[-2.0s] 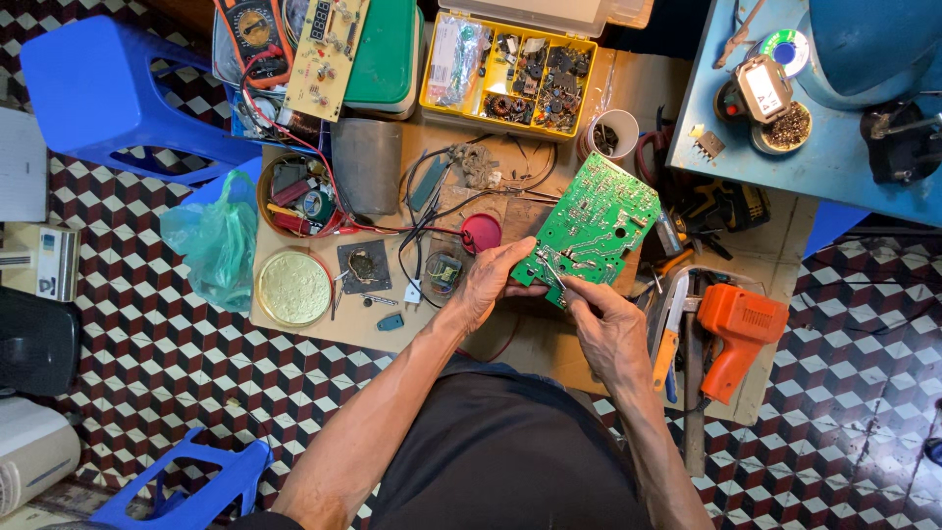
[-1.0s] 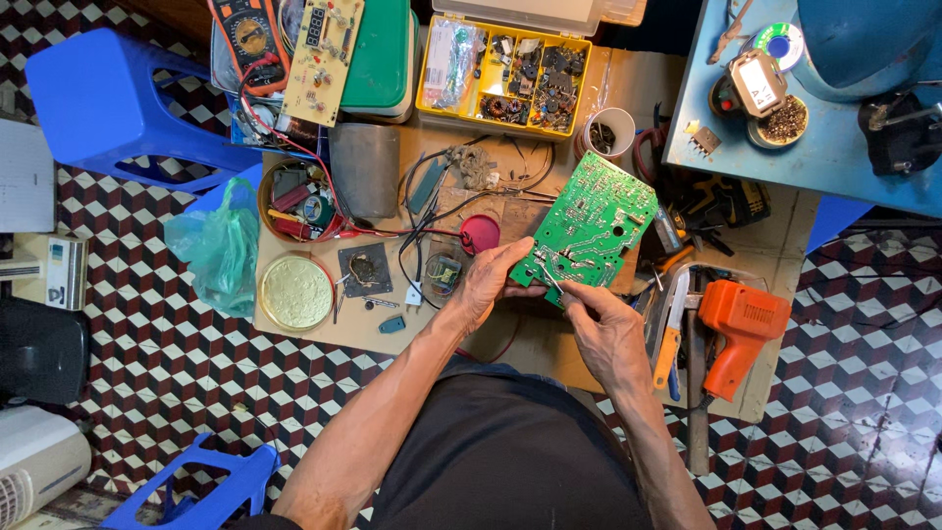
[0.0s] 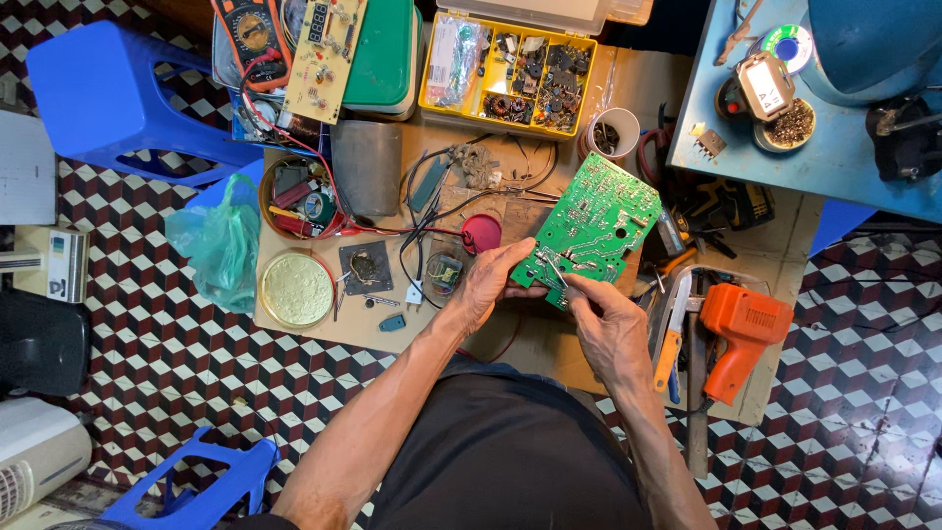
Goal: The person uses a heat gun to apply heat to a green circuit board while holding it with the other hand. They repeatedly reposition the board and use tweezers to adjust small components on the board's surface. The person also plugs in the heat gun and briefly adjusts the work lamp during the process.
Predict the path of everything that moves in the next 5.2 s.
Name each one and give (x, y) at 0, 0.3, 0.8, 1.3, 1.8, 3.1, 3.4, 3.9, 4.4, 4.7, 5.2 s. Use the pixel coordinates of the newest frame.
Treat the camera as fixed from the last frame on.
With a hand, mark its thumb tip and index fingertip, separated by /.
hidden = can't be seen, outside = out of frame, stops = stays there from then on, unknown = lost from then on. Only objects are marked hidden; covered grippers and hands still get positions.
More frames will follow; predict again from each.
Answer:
metal tweezers: (565, 286) (564, 290) (611, 294) (600, 306) (615, 346) (613, 271) (588, 265) (579, 262) stops
left hand: (525, 242)/(548, 253) (526, 241)/(550, 253) (526, 241)/(549, 251) (528, 241)/(551, 250) (528, 241)/(547, 258) (557, 260)/(558, 250) stops
right hand: (572, 295)/(564, 279) (570, 299)/(562, 283) (618, 306)/(612, 286) (609, 317)/(602, 300) (608, 281)/(597, 285) (614, 273)/(605, 261) (588, 272)/(585, 260) (580, 268)/(579, 256) stops

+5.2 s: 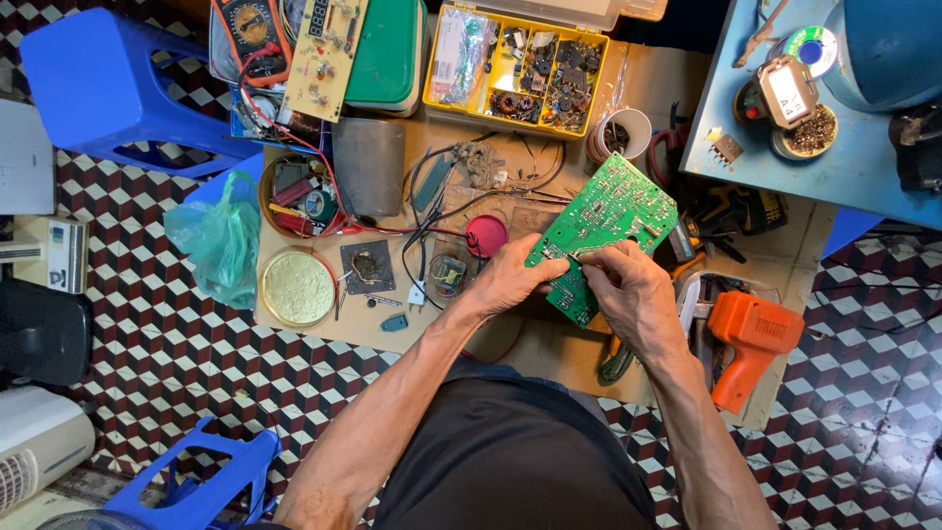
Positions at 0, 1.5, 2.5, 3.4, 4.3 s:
metal tweezers: (586, 262) (594, 252) (596, 351) (560, 348) (559, 339)
right hand: (587, 271)/(584, 258) (595, 261)/(591, 252) (601, 285)/(592, 299) (592, 280)/(579, 293) (592, 280)/(573, 293)

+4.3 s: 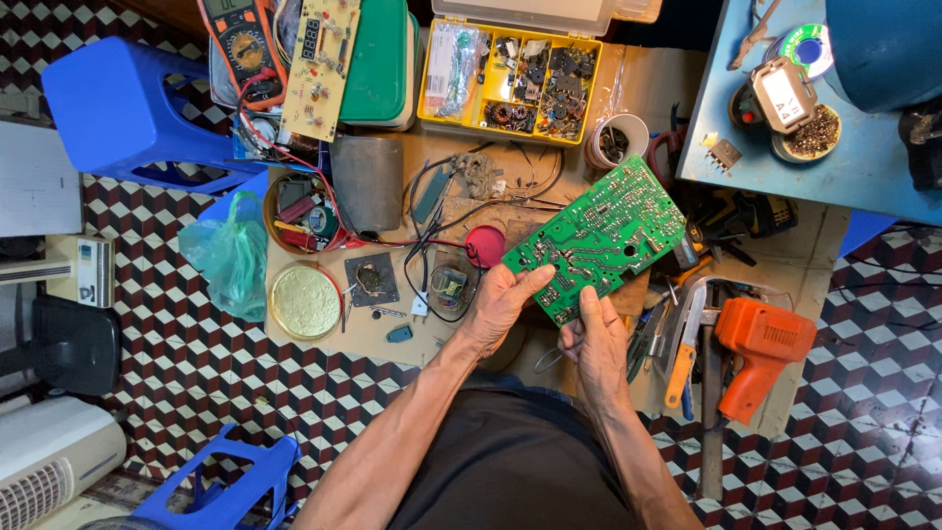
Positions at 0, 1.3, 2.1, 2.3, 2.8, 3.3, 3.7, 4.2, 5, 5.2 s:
orange soldering heat gun: (762, 344) (771, 335) (902, 243) (876, 242) (872, 258) (853, 260) (885, 269) (670, 337) (656, 330) (654, 327)
left hand: (549, 272)/(563, 271) (554, 269)/(561, 262) (552, 271)/(562, 254) (553, 273)/(567, 252) (551, 272)/(562, 260) (551, 272)/(562, 264) (553, 267)/(564, 242) stops
right hand: (591, 290)/(573, 303) (737, 362)/(788, 364) (806, 229)/(835, 226) (789, 232)/(829, 226) (781, 251)/(817, 244) (798, 261)/(835, 248) (787, 267)/(843, 245) (607, 344)/(616, 331) (598, 341)/(623, 310) (598, 339)/(607, 329)

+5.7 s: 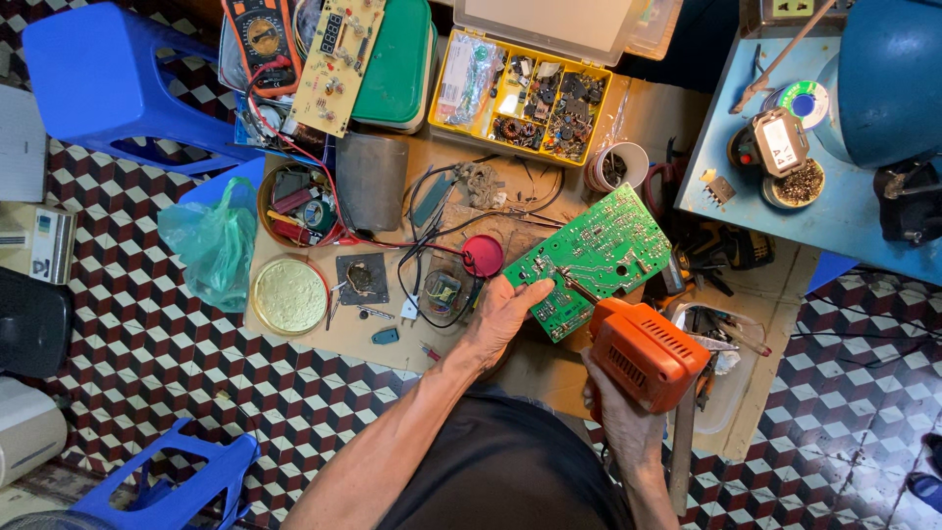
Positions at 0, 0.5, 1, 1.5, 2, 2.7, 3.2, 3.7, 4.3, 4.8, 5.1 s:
right hand: (588, 361)/(598, 347) (585, 361)/(603, 342) (582, 364)/(612, 331) (586, 366)/(607, 336) (584, 368)/(607, 336) (584, 366)/(618, 333) stops

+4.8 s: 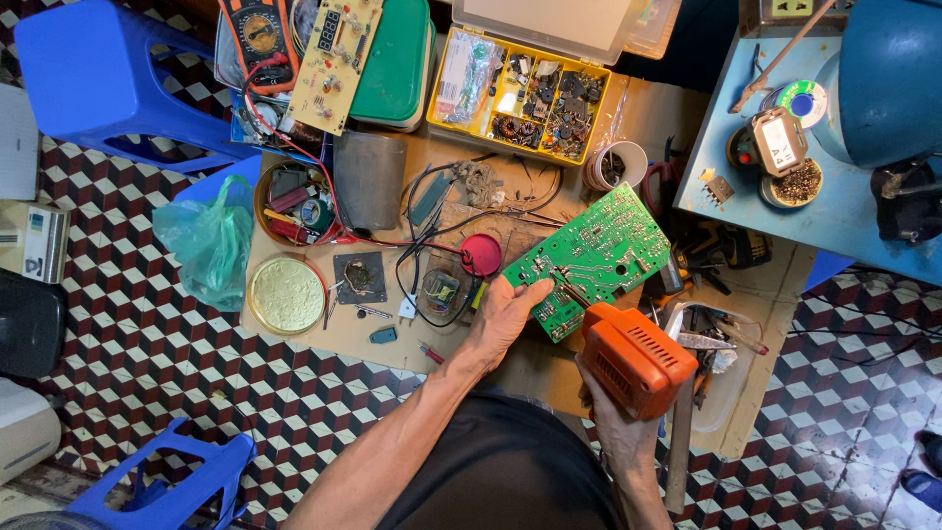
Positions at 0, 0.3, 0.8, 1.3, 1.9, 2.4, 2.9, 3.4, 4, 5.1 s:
orange soldering heat gun: (636, 359) (637, 359) (632, 360) (635, 359) (640, 357) (641, 356) (642, 355) (644, 355) (657, 360) (831, 328)
right hand: (582, 368)/(613, 333) (582, 366)/(615, 328) (579, 366)/(610, 335) (582, 368)/(615, 333) (583, 362)/(612, 332) (585, 367)/(593, 359) (585, 364)/(595, 353) (587, 366)/(594, 354) (593, 361)/(599, 352) (758, 310)/(765, 303)

